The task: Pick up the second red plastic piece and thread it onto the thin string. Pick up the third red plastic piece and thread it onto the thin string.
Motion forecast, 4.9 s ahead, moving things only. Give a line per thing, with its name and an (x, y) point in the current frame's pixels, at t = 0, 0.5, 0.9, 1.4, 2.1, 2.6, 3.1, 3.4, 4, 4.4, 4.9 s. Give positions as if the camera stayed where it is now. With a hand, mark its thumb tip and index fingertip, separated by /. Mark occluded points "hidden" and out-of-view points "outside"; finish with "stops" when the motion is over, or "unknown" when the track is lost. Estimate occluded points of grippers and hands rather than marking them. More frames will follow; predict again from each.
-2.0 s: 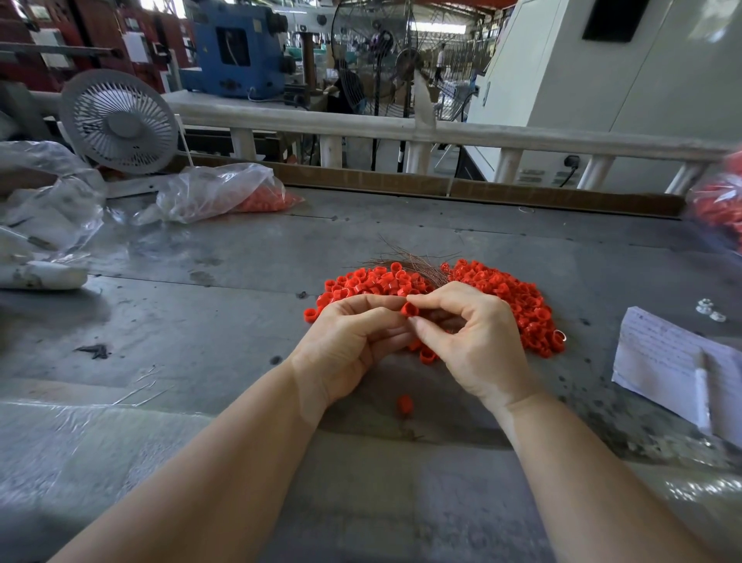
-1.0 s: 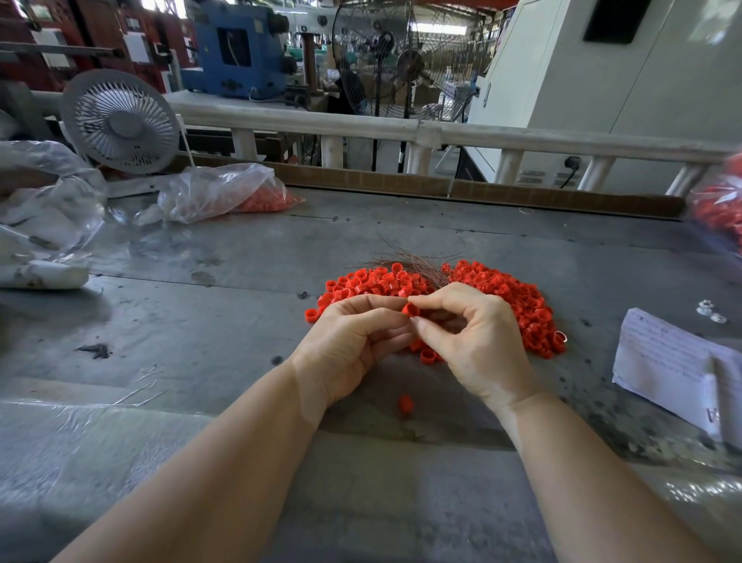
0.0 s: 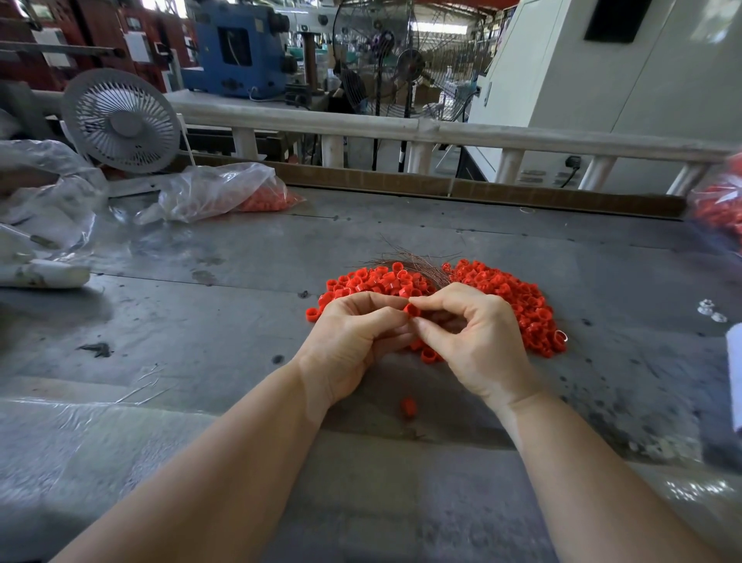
right hand: (410, 316)/(405, 300) (408, 317)/(402, 299) (499, 286)/(487, 277) (517, 310)/(506, 305) (514, 300)/(505, 289) (505, 286)/(502, 287) (453, 299)/(449, 300) (455, 294)/(451, 271) (459, 287)/(455, 275) (453, 290)/(458, 281) (448, 293)/(445, 280)

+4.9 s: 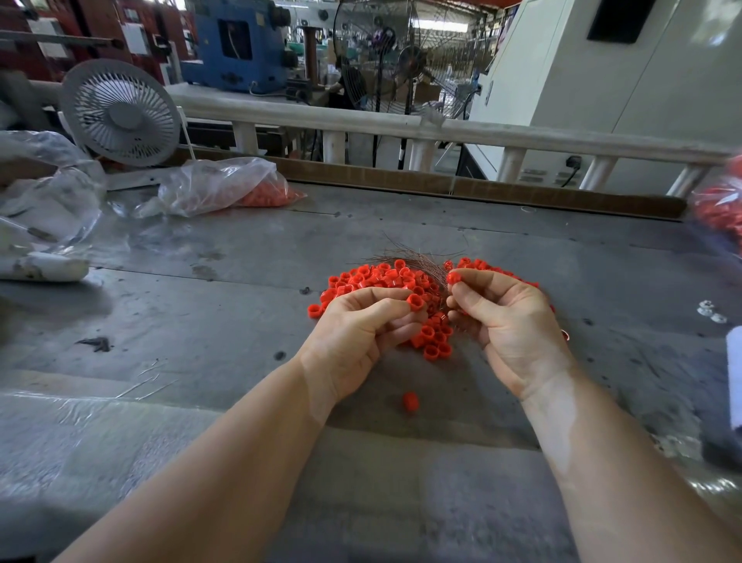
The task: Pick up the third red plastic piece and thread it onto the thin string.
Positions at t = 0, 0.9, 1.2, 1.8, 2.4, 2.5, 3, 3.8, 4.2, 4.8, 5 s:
small red plastic piece: (453, 279) (430, 293) (423, 298) (421, 301) stops
right hand: (453, 290)/(449, 277) (428, 297)/(431, 292) (423, 301)/(427, 296) (422, 308)/(426, 308) (425, 305)/(424, 308) (422, 303)/(421, 307) (422, 302)/(421, 306) (425, 296)/(422, 303) stops

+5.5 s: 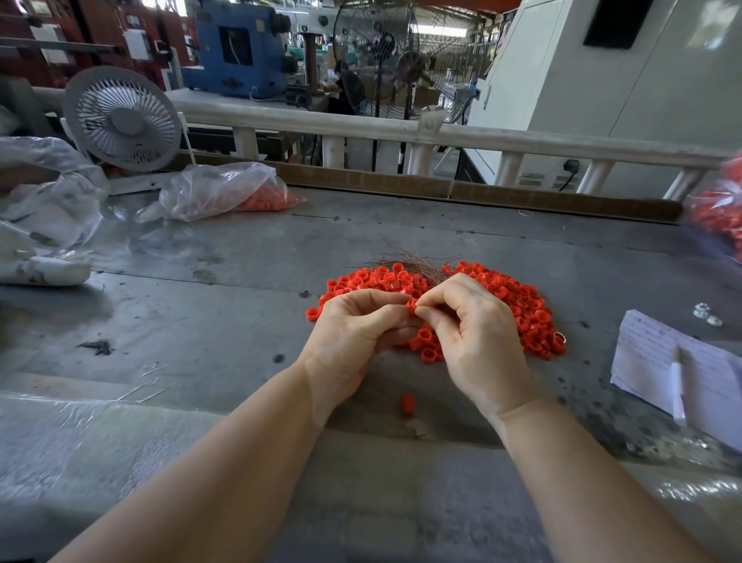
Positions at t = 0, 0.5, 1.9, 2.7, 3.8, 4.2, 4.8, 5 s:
right hand: (421, 303)/(420, 309) (420, 302)/(419, 309) (419, 299)/(415, 300) (420, 299)/(418, 303) (421, 305)/(418, 310) (411, 313)/(415, 307) (415, 315)/(411, 300) (413, 310)/(409, 295)

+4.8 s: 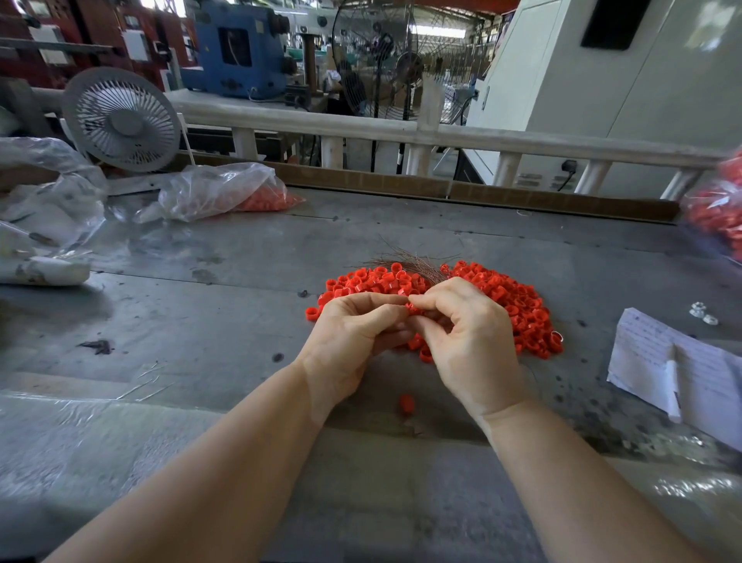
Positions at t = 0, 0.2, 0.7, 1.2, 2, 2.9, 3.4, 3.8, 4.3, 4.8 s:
small red plastic piece: (415, 308) (414, 306) (423, 293) (435, 286) (435, 285) (415, 298) (413, 301) stops
left hand: (408, 311)/(419, 309) (407, 308)/(414, 306) (404, 304)/(407, 299) stops
right hand: (413, 314)/(410, 299) (411, 309)/(407, 294) (427, 291)/(424, 292) (439, 283)/(435, 287) (436, 283)/(434, 287) (412, 298)/(413, 294) (419, 298)/(417, 304) (415, 303)/(412, 307) (415, 302)/(411, 305) (414, 299)/(409, 302)

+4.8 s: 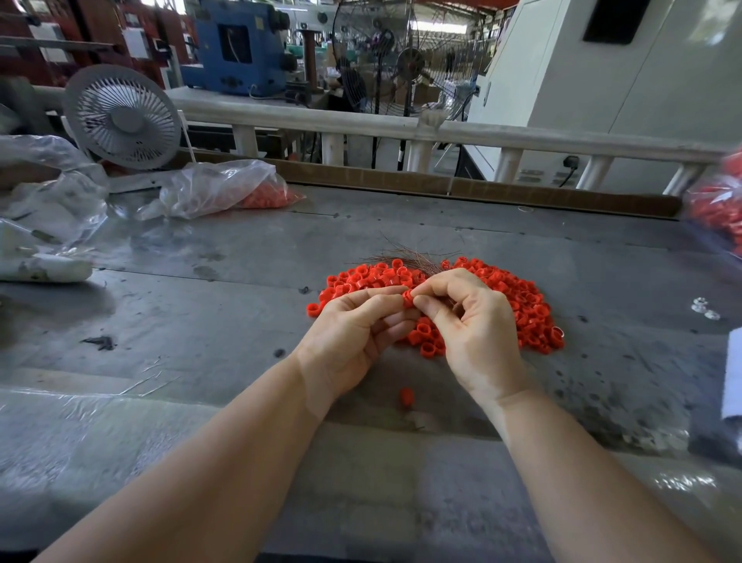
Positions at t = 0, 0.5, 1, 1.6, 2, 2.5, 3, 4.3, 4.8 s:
right hand: (414, 294)/(409, 297) (413, 295)/(408, 297) (416, 294)/(412, 295) (419, 293)/(416, 298) (419, 292)/(416, 297) (416, 308)/(420, 301) (415, 311)/(425, 309) (415, 295)/(409, 296) (412, 311)/(417, 293)

